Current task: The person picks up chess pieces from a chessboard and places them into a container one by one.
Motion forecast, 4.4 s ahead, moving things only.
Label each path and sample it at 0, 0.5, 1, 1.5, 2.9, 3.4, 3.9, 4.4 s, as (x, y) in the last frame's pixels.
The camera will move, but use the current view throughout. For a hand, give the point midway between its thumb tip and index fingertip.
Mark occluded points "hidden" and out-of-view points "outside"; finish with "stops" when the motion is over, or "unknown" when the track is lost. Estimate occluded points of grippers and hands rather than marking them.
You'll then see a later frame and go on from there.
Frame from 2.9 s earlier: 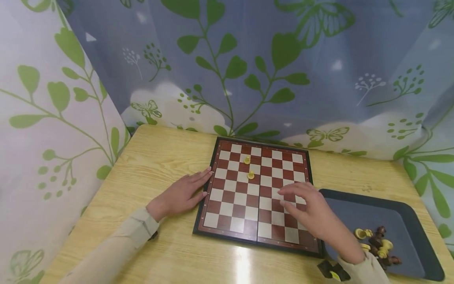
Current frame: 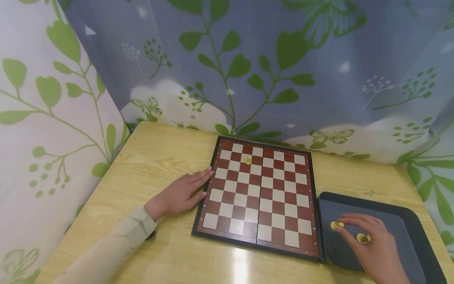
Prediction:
yellow chess pawn: (336, 226) (380, 233) (395, 240) (396, 247) hidden hidden hidden hidden
right hand: (331, 221) (376, 226) (392, 234) (391, 238) (324, 200) (273, 170) (250, 159) (246, 160)

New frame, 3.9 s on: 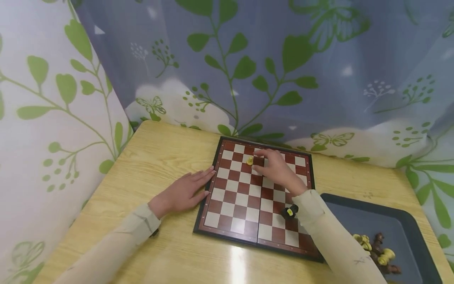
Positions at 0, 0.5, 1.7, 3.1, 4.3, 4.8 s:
yellow chess pawn: (250, 161) (250, 163) (265, 178) (275, 190) (301, 211) (318, 220)
right hand: (252, 159) (248, 161) (264, 176) (275, 187) (299, 206) (315, 212)

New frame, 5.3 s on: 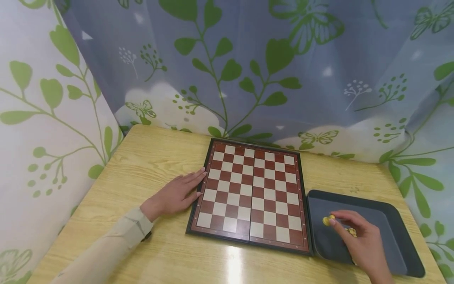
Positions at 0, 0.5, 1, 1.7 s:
yellow chess pawn: (328, 220) (353, 229) (361, 232) (369, 238)
right hand: (326, 213) (349, 220) (357, 224) (366, 230)

